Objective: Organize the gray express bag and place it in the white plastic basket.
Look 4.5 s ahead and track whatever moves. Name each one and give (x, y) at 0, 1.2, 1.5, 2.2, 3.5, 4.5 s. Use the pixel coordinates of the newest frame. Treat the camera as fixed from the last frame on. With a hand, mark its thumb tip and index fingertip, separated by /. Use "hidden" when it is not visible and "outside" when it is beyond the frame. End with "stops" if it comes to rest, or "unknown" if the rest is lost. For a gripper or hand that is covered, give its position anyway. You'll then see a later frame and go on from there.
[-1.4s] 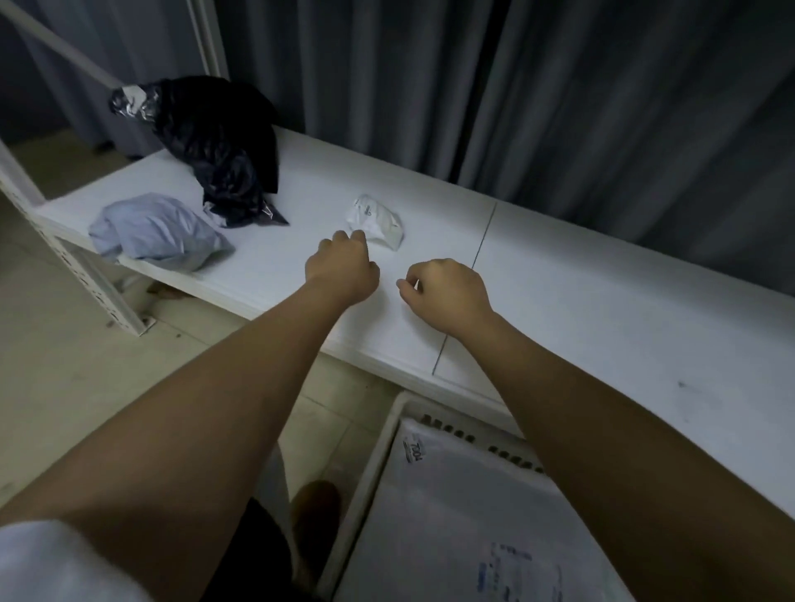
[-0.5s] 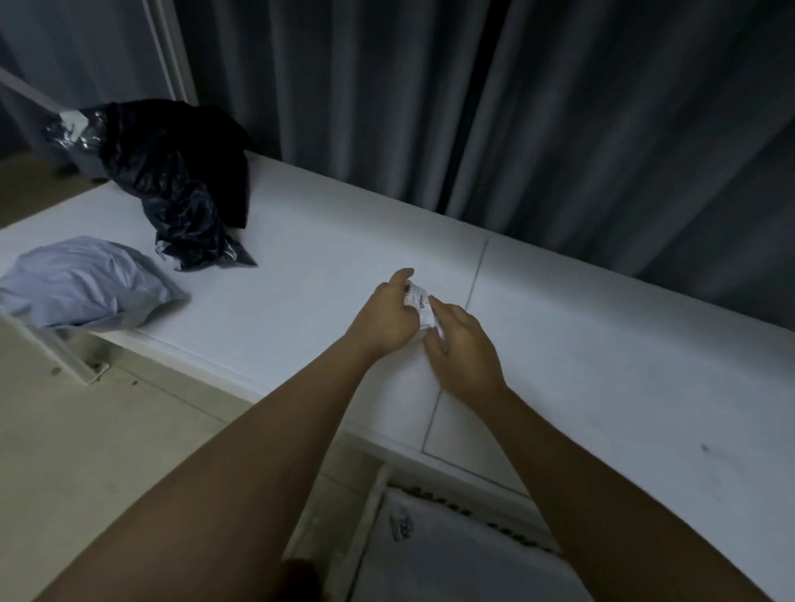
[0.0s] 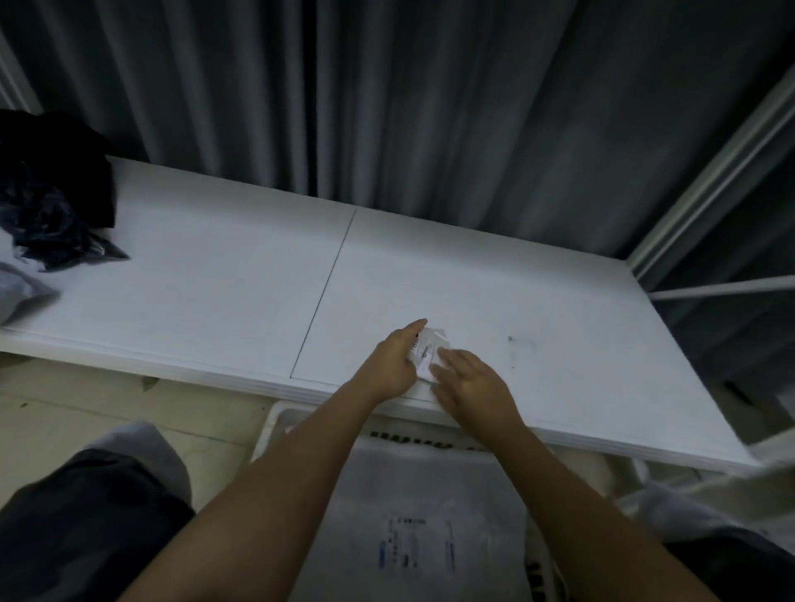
small white express bag: (429, 353) (444, 352) (442, 352) (426, 362) (433, 366) (416, 371)
left hand: (406, 363)/(419, 323) (436, 353)/(437, 317) (440, 381)/(438, 338) (419, 358)/(409, 357) (434, 344)/(431, 320) (380, 315)/(373, 331)
right hand: (438, 396)/(438, 375) (426, 371)/(439, 329) (434, 386)/(439, 346) (444, 340)/(438, 311) (457, 345)/(444, 337) (387, 356)/(404, 323)

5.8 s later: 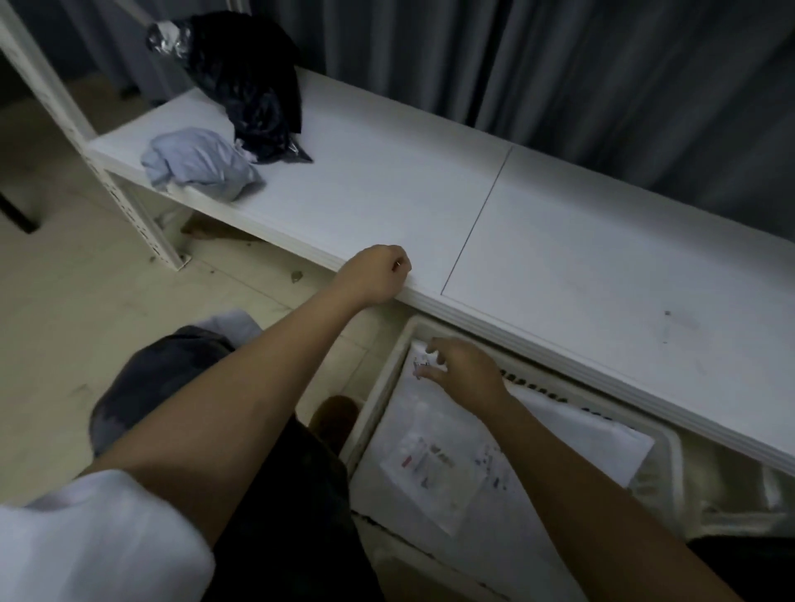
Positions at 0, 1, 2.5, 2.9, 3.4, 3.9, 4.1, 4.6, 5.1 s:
gray express bag: (200, 164) (260, 162) (576, 299) (580, 306) (579, 306) (579, 309) (576, 310) (544, 348) (544, 348)
left hand: (402, 263)/(404, 268) (167, 69)/(180, 78) (599, 289)/(591, 258) (596, 295)/(586, 261) (587, 296)/(581, 263) (583, 300)/(573, 269) (586, 285)/(578, 253) (279, 137)/(282, 127) (236, 122)/(221, 101)
right hand: (414, 369)/(428, 352) (271, 149)/(252, 138) (598, 284)/(594, 261) (594, 300)/(587, 271) (589, 300)/(589, 270) (582, 301)/(587, 278) (568, 308)/(583, 268) (329, 162)/(325, 148) (272, 144)/(287, 124)

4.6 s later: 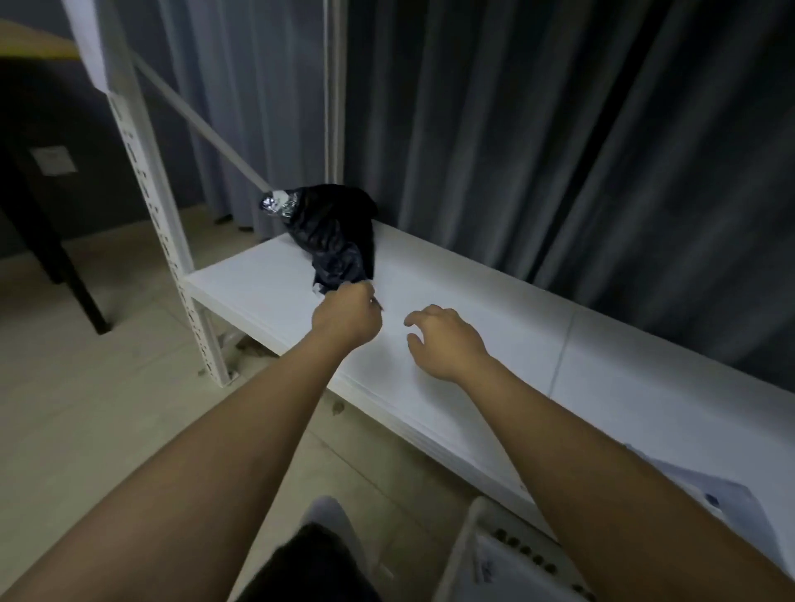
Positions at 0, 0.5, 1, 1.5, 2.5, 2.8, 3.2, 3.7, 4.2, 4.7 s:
dark navy express bag: (340, 264) (347, 282) (488, 313) (685, 432) (644, 497) (640, 503) (634, 491) (617, 499) (613, 506) (619, 506)
left hand: (368, 304)/(369, 292) (322, 275)/(311, 255) (457, 276)/(456, 267) (640, 404)/(635, 392) (602, 453)/(589, 419) (594, 458)/(581, 425) (677, 485)/(662, 439) (655, 487)/(629, 438) (648, 496)/(624, 449) (590, 419)/(592, 423)
right hand: (412, 332)/(407, 315) (347, 292)/(363, 275) (534, 296)/(511, 304) outside (645, 507)/(647, 456) (627, 511)/(640, 458) (695, 508)/(678, 457) (670, 512)/(685, 466) (663, 520)/(672, 477) (758, 482)/(750, 459)

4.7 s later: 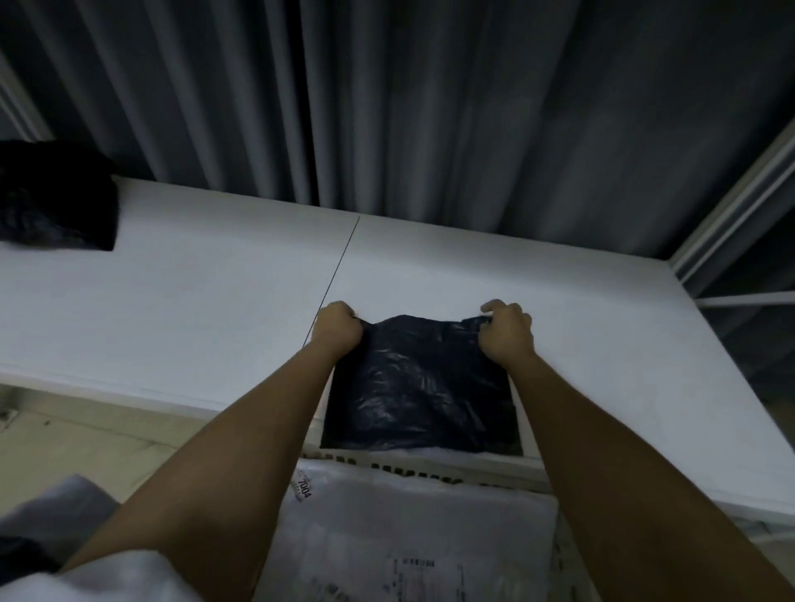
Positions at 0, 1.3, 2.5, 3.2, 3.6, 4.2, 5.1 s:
dark navy express bag: (421, 385) (418, 386) (418, 379) hidden hidden hidden (343, 345)
large black express bag: (55, 196) (55, 196) (55, 196) (55, 196) (55, 196) (68, 221) (392, 257)
left hand: (350, 324)/(354, 327) (413, 377)/(411, 337) (406, 364)/(394, 331) outside outside outside (244, 189)/(178, 156)
right hand: (488, 326)/(486, 309) (418, 381)/(428, 338) (409, 372)/(416, 337) outside/(8, 249) (37, 248)/(33, 190) (79, 223)/(90, 228) (561, 195)/(520, 208)

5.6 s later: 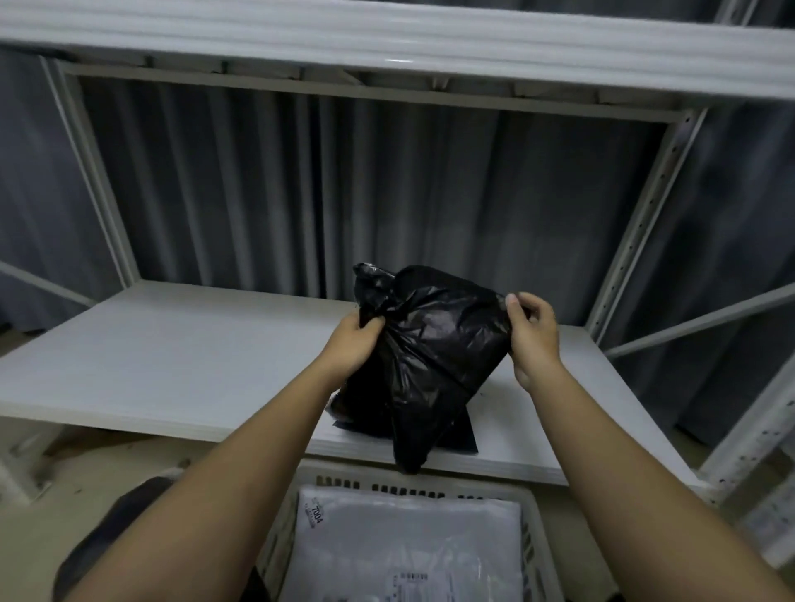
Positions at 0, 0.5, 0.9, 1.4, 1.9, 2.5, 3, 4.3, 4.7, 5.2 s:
large black express bag: (425, 357) (417, 361) (459, 324) (427, 398) (437, 405) (431, 422) (438, 425) (414, 398) (415, 397) (414, 411)
left hand: (383, 314)/(387, 316) (358, 296)/(364, 319) (330, 307)/(328, 314) (404, 353)/(390, 336) (433, 370)/(432, 348) (428, 388)/(425, 367) (430, 380)/(417, 355) (355, 430)/(364, 388) (337, 407)/(361, 382) (406, 391)/(395, 375)
right hand: (509, 296)/(512, 295) (456, 331)/(456, 328) (419, 352)/(412, 315) (441, 355)/(432, 342) (421, 392)/(430, 364) (415, 409)/(425, 379) (465, 362)/(465, 354) (464, 465)/(462, 428) (474, 447)/(462, 438) (414, 394)/(428, 373)

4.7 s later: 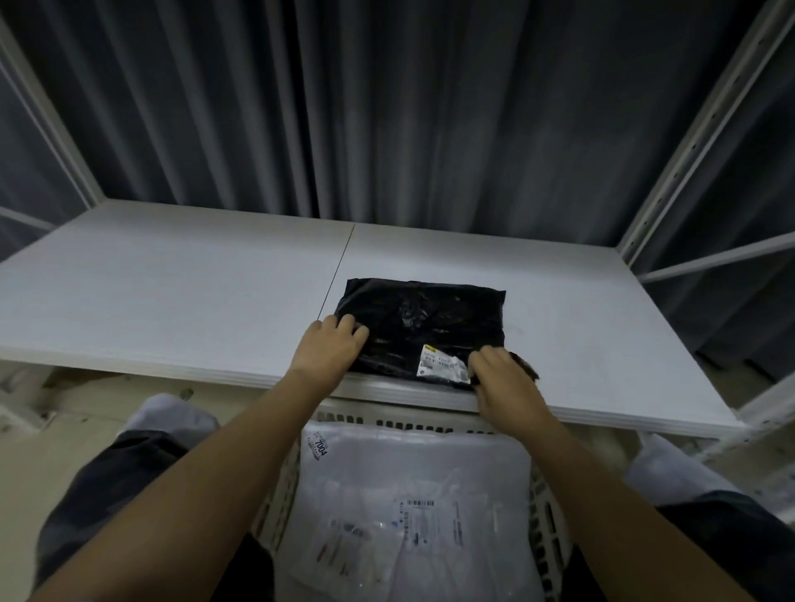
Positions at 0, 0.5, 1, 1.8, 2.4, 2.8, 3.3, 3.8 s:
large black express bag: (422, 330) (421, 340) (422, 342) (423, 341) (422, 344) (423, 341) (421, 340) (420, 347)
left hand: (331, 347)/(359, 317) (412, 327)/(399, 307) (407, 360)/(396, 322) (408, 317)/(406, 287) (407, 321)/(405, 297) (413, 319)/(400, 289) (406, 356)/(393, 326) (375, 327)/(331, 320)
right hand: (491, 389)/(478, 380) (421, 330)/(438, 305) (412, 359)/(435, 322) (407, 330)/(425, 296) (407, 332)/(422, 305) (417, 360)/(427, 326) (415, 360)/(424, 328) (465, 334)/(501, 323)

